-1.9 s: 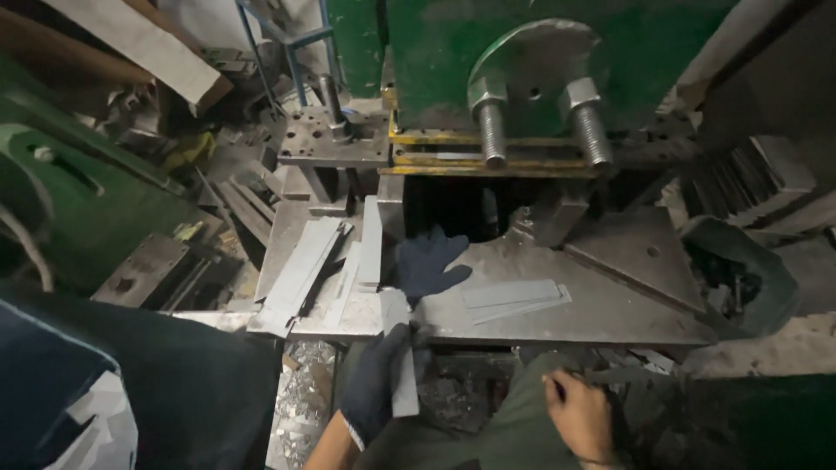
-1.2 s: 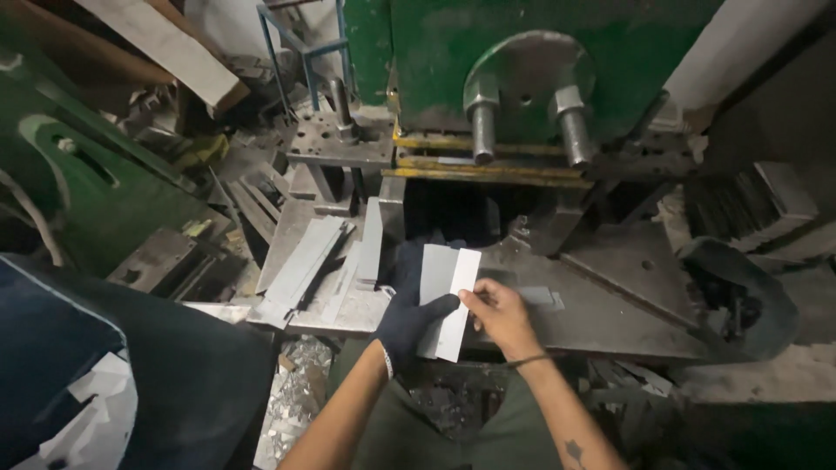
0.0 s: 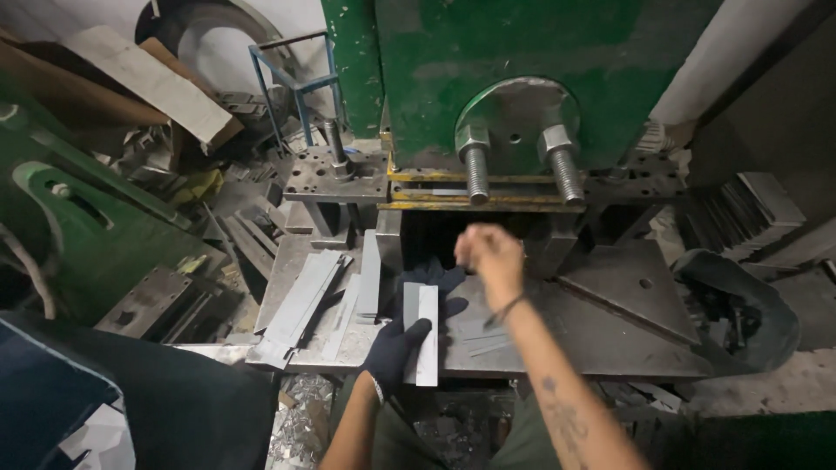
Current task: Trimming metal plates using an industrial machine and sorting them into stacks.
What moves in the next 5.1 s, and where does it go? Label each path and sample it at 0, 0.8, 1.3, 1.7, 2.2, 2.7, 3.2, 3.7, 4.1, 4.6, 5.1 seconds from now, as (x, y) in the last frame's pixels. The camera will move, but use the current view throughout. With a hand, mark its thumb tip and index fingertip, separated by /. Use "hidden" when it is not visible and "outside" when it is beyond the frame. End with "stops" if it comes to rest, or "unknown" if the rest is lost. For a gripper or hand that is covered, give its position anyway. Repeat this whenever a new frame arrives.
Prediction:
gray metal plate: hidden (477, 189) (478, 187) (480, 188) (478, 191) (474, 191) (481, 314) stops
gray metal plate: hidden hidden hidden hidden hidden hidden hidden (442, 329) (484, 197) (478, 187) (477, 191)
left hand: (421, 327)/(424, 324) (423, 321)/(421, 317) (423, 321)/(421, 317) (420, 322)/(421, 317) (419, 320)/(416, 319) (423, 319)/(417, 315) (438, 317)/(421, 316) (439, 316)/(425, 314) (442, 310)/(430, 312) (423, 313)/(421, 320) (437, 309)/(424, 310)
right hand: (470, 236)/(466, 237) (486, 198)/(485, 197) (485, 197)/(484, 197) (484, 198)/(485, 197) (483, 196)/(481, 195) (485, 201)/(486, 197) (506, 336)/(506, 338) (445, 326)/(448, 328) (487, 211)/(492, 212) (487, 197)/(494, 199) (485, 195)/(492, 199)

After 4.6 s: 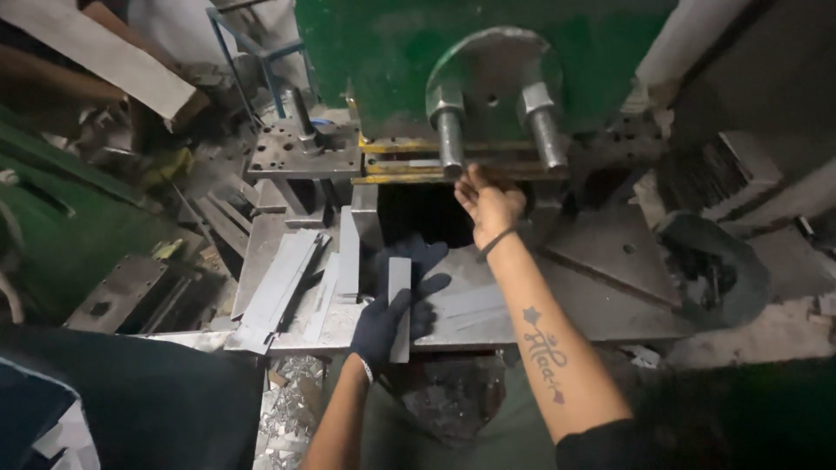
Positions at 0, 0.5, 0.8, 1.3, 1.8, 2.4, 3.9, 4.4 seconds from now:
gray metal plate: (462, 164) (462, 168) (461, 165) (466, 165) (458, 162) (458, 175) (476, 309) (476, 309)

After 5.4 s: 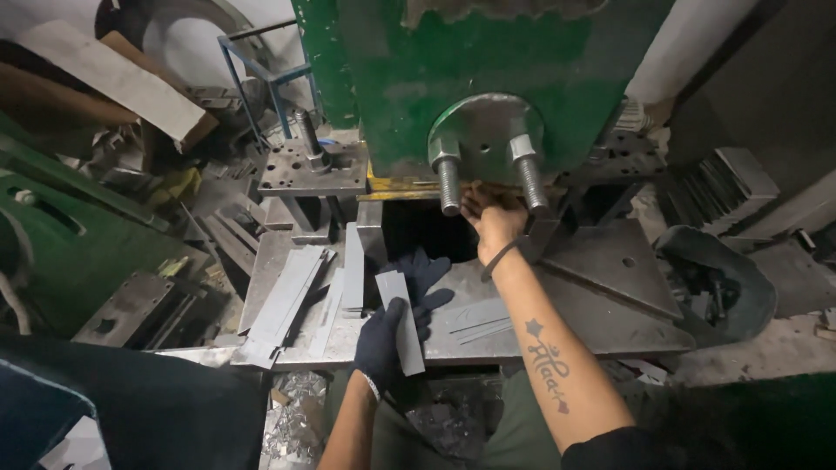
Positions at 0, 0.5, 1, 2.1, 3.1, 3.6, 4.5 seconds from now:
gray metal plate: (476, 215) (482, 238) (486, 312) (486, 312) (486, 312) (486, 312) hidden
gray metal plate: hidden hidden hidden (464, 182) (461, 181) (461, 181) (478, 302)
left hand: (422, 293)/(412, 301) (416, 294)/(408, 301) (405, 312)/(403, 312) (392, 305)/(405, 306) (391, 308)/(411, 310) (389, 304)/(404, 307) (411, 295)/(408, 305)
right hand: (479, 188)/(491, 187) (492, 245)/(496, 249) (485, 313)/(485, 317) (470, 191)/(484, 191) (476, 187)/(480, 189) (476, 190)/(483, 184) (502, 317)/(506, 328)

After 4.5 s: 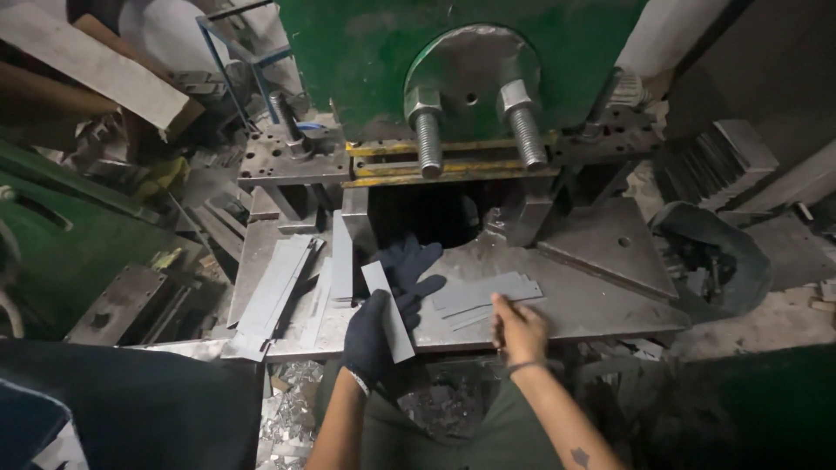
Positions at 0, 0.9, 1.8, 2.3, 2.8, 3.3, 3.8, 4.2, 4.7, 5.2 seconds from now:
gray metal plate: hidden hidden hidden (389, 290) (435, 150) (445, 143) (449, 151) (452, 156) (471, 275) (462, 273)
left hand: (400, 280)/(399, 291) (380, 307)/(383, 312) (382, 297)/(389, 288) (390, 293)/(402, 296) (377, 285)/(399, 284) (376, 287)/(400, 286) (377, 285)/(397, 287) (378, 289)/(396, 290) (374, 286)/(397, 287) (366, 284)/(400, 292)

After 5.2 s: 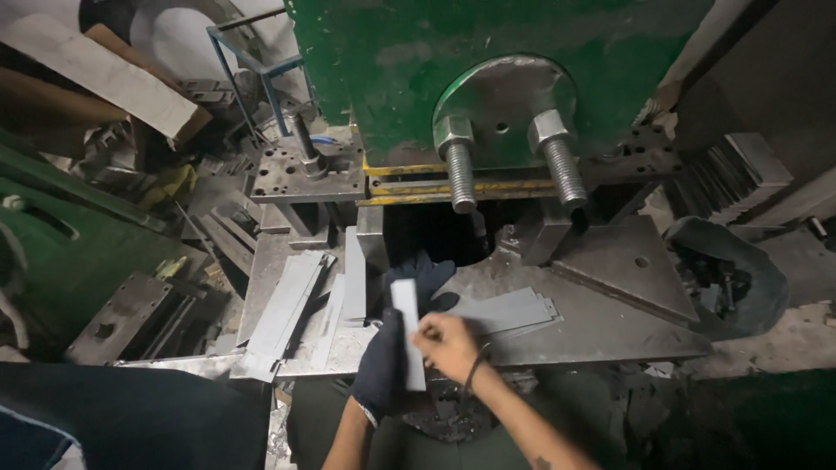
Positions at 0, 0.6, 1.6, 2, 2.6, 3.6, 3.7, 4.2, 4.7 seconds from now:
gray metal plate: (409, 334) (466, 186) (474, 209) (477, 220) (490, 319) stops
thick bunch of gray metal plates: hidden hidden hidden hidden (352, 267) (317, 260) (316, 279) (424, 312) (417, 319)
left hand: (379, 315)/(413, 322) (381, 313)/(415, 310) (385, 310)/(416, 308) (383, 309)/(415, 308) (354, 279)/(344, 263) (328, 276)/(327, 271) (320, 291)/(333, 272) (442, 324)/(408, 288) (447, 321)/(419, 299)
right hand: (416, 335)/(420, 337) (477, 210)/(481, 193) (478, 190)/(493, 186) (486, 227)/(485, 225) (504, 329)/(499, 339) (500, 333)/(496, 341) (501, 334)/(495, 340) (438, 302)/(445, 301) (450, 300)/(452, 292)

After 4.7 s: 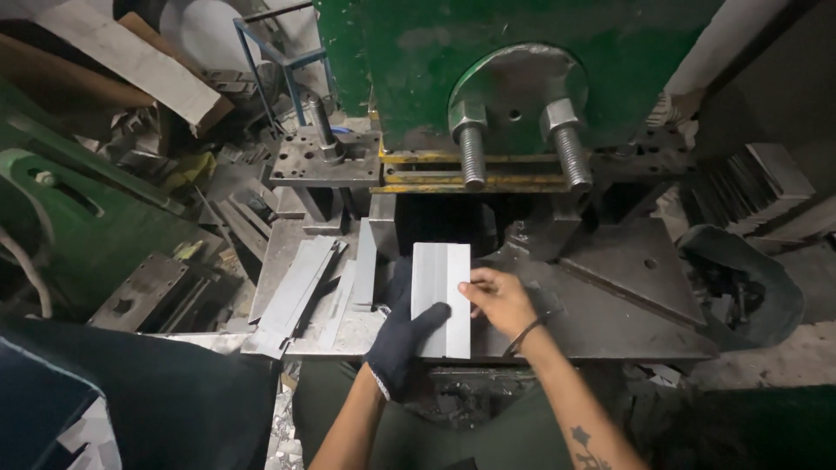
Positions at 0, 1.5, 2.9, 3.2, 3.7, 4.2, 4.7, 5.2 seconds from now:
gray metal plate: (458, 300) (487, 169) stops
left hand: (462, 302)/(435, 280) (443, 302)/(419, 285) (432, 302)/(423, 286) stops
right hand: (465, 284)/(467, 277) (490, 182)/(505, 175) (508, 173)/(508, 175) stops

